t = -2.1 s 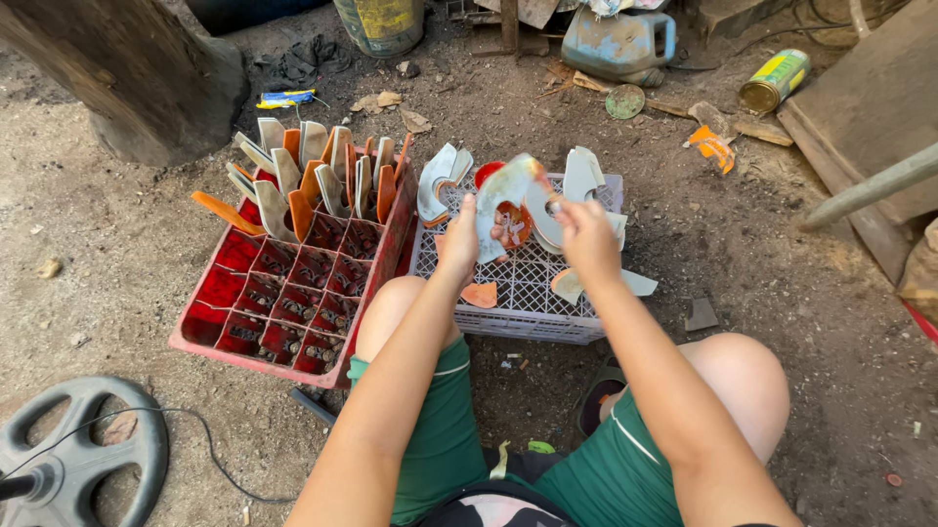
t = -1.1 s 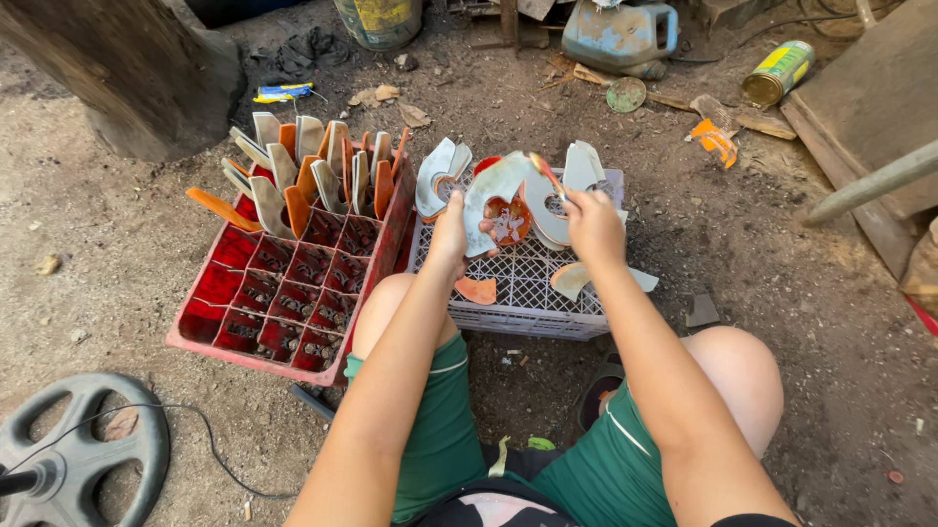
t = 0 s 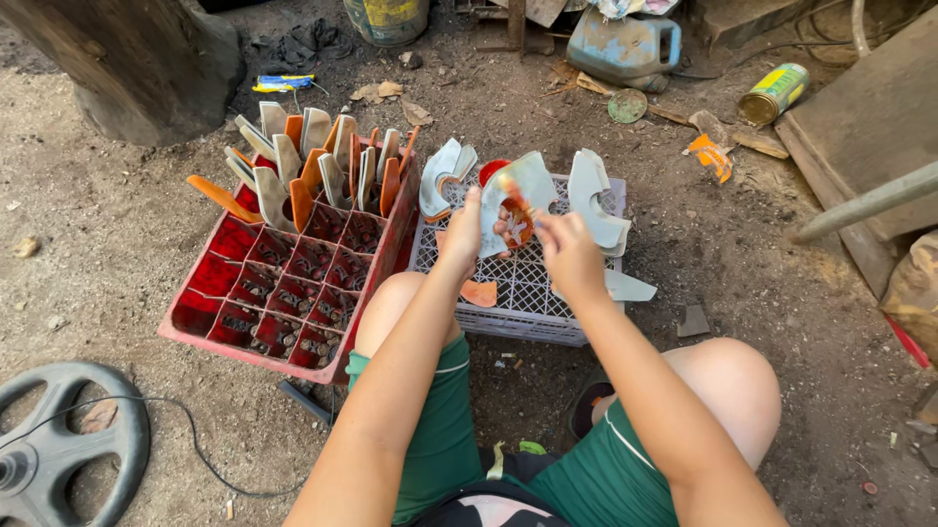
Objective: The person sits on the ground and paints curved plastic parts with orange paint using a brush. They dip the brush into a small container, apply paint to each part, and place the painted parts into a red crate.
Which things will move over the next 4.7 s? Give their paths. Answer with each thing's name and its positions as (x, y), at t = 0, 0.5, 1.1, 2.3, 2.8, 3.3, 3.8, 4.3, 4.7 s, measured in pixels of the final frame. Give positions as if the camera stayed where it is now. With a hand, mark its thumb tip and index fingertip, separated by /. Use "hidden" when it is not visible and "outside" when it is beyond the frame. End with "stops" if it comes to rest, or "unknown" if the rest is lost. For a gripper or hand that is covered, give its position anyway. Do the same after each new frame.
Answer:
toothbrush used as a paint brush: (526, 208) (580, 180) (544, 196) (538, 195) (554, 204) (535, 213) (559, 194) (547, 196) (552, 184)
curved pale gray plastic part: (504, 187) (513, 180) (496, 180) (505, 186) (497, 182) (475, 179) (497, 175) (497, 173) (509, 179)
left hand: (475, 185)/(505, 215) (472, 185)/(502, 214) (464, 186)/(494, 210) (473, 186)/(499, 215) (462, 185)/(492, 208) (443, 186)/(476, 207) (467, 184)/(500, 207) (464, 186)/(494, 201) (474, 186)/(499, 206)
right hand: (560, 222)/(555, 206) (581, 205)/(583, 192) (568, 221)/(567, 206) (553, 223)/(550, 206) (572, 217)/(570, 208) (553, 224)/(551, 218) (567, 222)/(569, 206) (570, 217)/(571, 202) (561, 212)/(562, 199)

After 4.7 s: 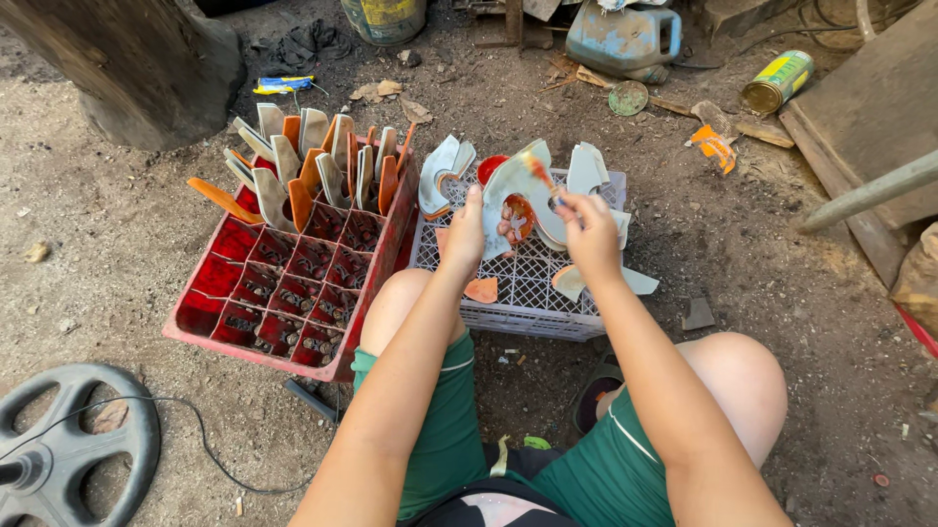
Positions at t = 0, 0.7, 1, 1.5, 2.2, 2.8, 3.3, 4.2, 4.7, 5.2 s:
toothbrush used as a paint brush: (548, 183) (538, 186) (520, 202) (542, 185) (584, 163) (574, 188) (591, 175) (610, 159) (532, 221) (557, 197)
curved pale gray plastic part: (506, 179) (501, 177) (510, 176) (493, 167) (499, 167) (485, 168) (501, 171) (553, 213) (498, 200) (493, 201)
left hand: (471, 187)/(496, 206) (465, 188)/(496, 211) (469, 184)/(500, 210) (454, 179)/(489, 197) (457, 183)/(495, 203) (480, 187)/(511, 176) (490, 187)/(509, 191) (512, 240)/(544, 196) (469, 243)/(468, 223) (462, 228)/(469, 215)
right hand: (557, 211)/(558, 198) (552, 216)/(546, 200) (553, 217)/(544, 200) (560, 214)/(553, 195) (588, 190)/(590, 173) (576, 193)/(542, 211) (551, 196)/(557, 204) (583, 196)/(584, 204) (547, 228)/(548, 226) (578, 212)/(575, 208)

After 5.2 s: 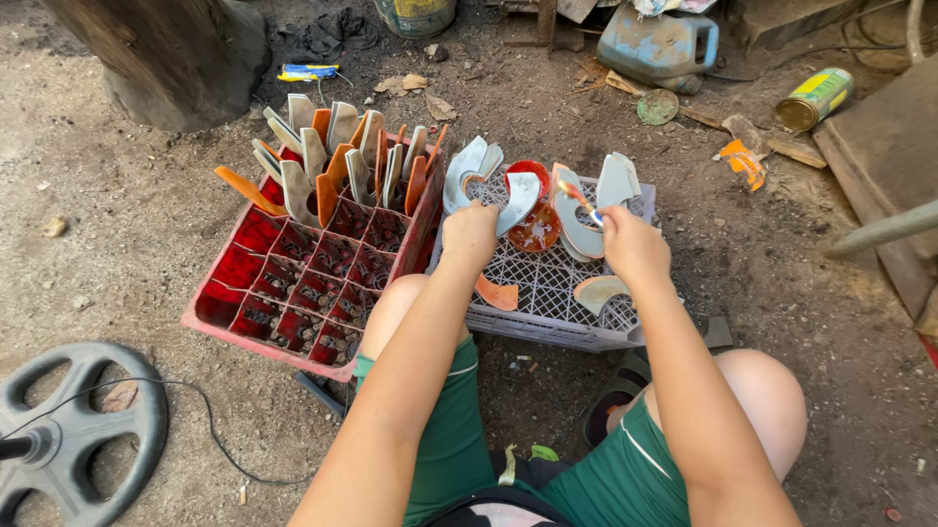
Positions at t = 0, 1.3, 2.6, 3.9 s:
toothbrush used as a paint brush: (585, 203) (555, 225) (563, 236) (587, 215)
curved pale gray plastic part: (517, 203) (526, 225) (523, 218) (535, 222)
right hand: (606, 221)/(603, 216) (578, 243)/(580, 234) (586, 248)/(583, 239) (593, 241)/(596, 234)

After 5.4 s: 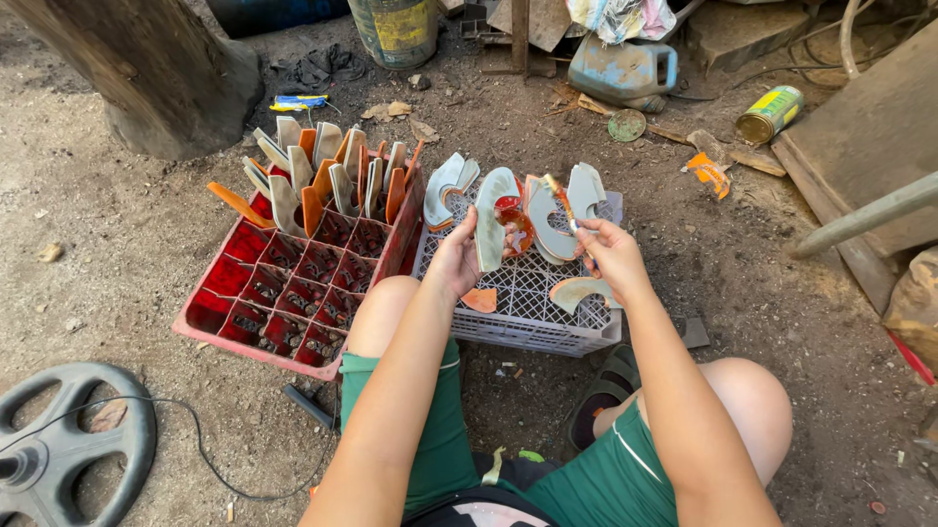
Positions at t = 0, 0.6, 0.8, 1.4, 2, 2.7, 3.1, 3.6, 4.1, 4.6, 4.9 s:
toothbrush used as a paint brush: (564, 205) (525, 226) (548, 214) (527, 243) (548, 205) (527, 217) (531, 211) (528, 216) (560, 209) (544, 215) (562, 204)
curved pale gray plastic part: (490, 209) (502, 221) (508, 225) (495, 214) (500, 212) (500, 213) (503, 215) (492, 209) (494, 211) (504, 217) (506, 218)
left hand: (469, 210)/(498, 214) (487, 213)/(513, 219) (490, 215)/(515, 226) (475, 215)/(500, 219) (482, 211)/(509, 213) (486, 213)/(510, 213) (489, 217)/(513, 219) (477, 209)/(503, 210) (475, 212)/(500, 211) (483, 215)/(510, 219) (485, 218)/(511, 221)
right hand: (580, 233)/(575, 229) (547, 243)/(547, 229) (556, 238)/(555, 226) (538, 250)/(536, 249) (552, 229)/(555, 219) (544, 236)/(546, 223) (546, 230)/(547, 220) (543, 232)/(548, 223) (563, 228)/(564, 217) (550, 232)/(549, 219) (564, 226)/(565, 216)

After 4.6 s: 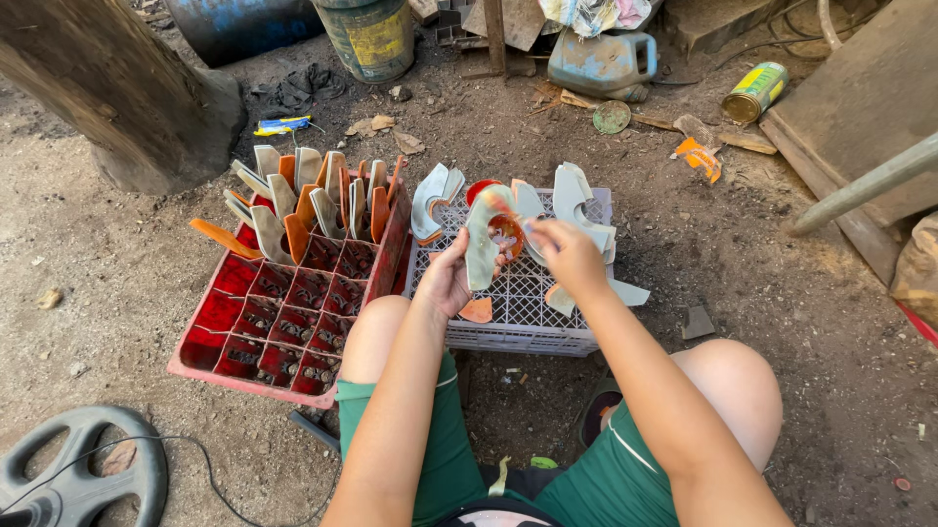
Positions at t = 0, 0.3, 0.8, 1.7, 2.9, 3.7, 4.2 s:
toothbrush used as a paint brush: (520, 224) (538, 210) (519, 220) (538, 203) (537, 216) (522, 225) (503, 244)
curved pale gray plastic part: (481, 230) (482, 230) (469, 221) (466, 222) (470, 227) (462, 223) (448, 227)
left hand: (459, 230)/(487, 232) (461, 233)/(489, 233) (446, 228)/(476, 223) (442, 234)/(476, 228) (453, 230)/(478, 226) (447, 235)/(472, 227) (441, 239)/(461, 224)
right hand: (528, 241)/(526, 228) (542, 233)/(543, 222) (542, 232)/(540, 222) (548, 218)/(545, 210) (546, 242)/(547, 227) (543, 233)/(541, 232) (500, 230)/(521, 238)

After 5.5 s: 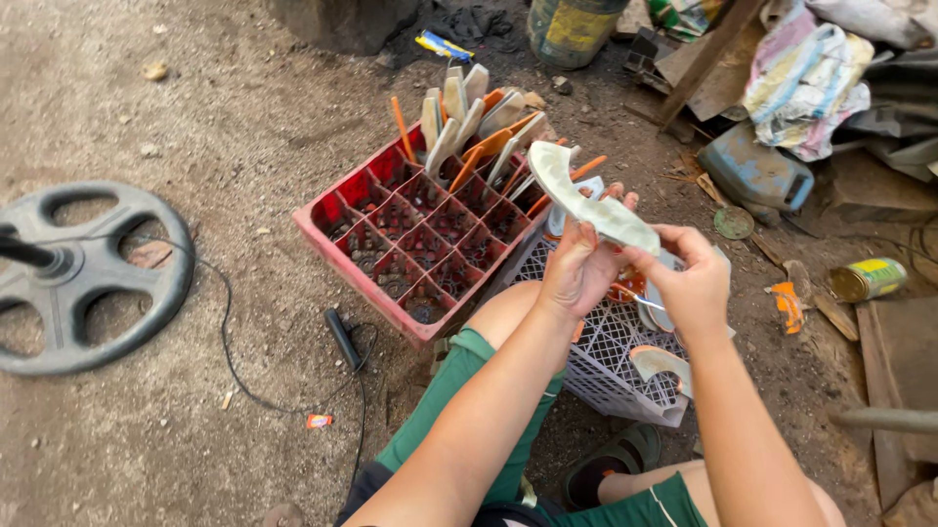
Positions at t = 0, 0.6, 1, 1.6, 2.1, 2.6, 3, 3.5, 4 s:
toothbrush used as a paint brush: (645, 300) (645, 300) (645, 300) (645, 300) (645, 300) (645, 300) (645, 300) (673, 302) (699, 304)
curved pale gray plastic part: (594, 209) (546, 200) (517, 196) (520, 173) (494, 175) (482, 178) (480, 180) (514, 160) (514, 160)
left hand: (585, 228)/(589, 189) (527, 210)/(548, 179) (498, 206)/(523, 177) (540, 224)/(544, 221) (439, 217)/(430, 197) (463, 208)/(452, 191) (474, 200)/(469, 175) (492, 174)/(482, 142) (511, 152)/(515, 115)
right hand: (631, 253)/(645, 232) (590, 201)/(599, 184) (545, 185)/(548, 161) (544, 150)/(548, 138) (499, 166)/(505, 147) (478, 179)/(497, 153) (487, 164)/(503, 137) (545, 156)/(554, 136) (651, 301)/(655, 292)

